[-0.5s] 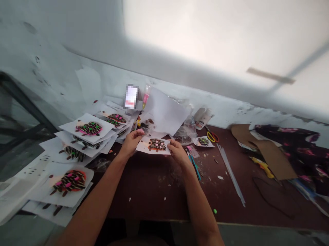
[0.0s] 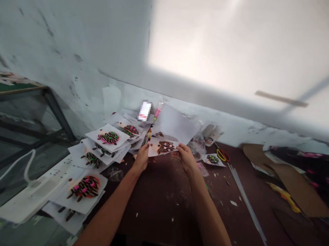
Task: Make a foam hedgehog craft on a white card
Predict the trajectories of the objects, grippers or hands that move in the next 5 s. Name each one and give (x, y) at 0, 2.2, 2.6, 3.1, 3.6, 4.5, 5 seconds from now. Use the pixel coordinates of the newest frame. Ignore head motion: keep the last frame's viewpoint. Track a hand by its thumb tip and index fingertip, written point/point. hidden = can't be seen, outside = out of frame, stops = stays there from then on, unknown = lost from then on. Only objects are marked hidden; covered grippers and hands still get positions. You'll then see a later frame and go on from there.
white card with foam hedgehog: (164, 147) (126, 129) stops
blank white card: hidden hidden hidden (167, 141) (164, 141) (164, 172) (164, 179)
left hand: (153, 143)/(154, 144) (167, 173)/(166, 174) (166, 166)/(166, 167) (161, 163)/(165, 159) (161, 164)/(165, 158) (162, 154)/(161, 153) (159, 165)/(164, 165)
right hand: (173, 147)/(175, 146) (146, 132)/(142, 129) (173, 152)/(169, 152) (170, 150)/(168, 146) (168, 140)/(167, 142) (175, 167)/(175, 169) (179, 148)/(177, 145)

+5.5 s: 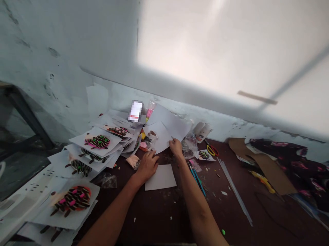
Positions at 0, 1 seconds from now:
white paper sheet: (158, 137) (165, 136)
right hand: (171, 141)/(169, 142) (146, 149)/(144, 145)

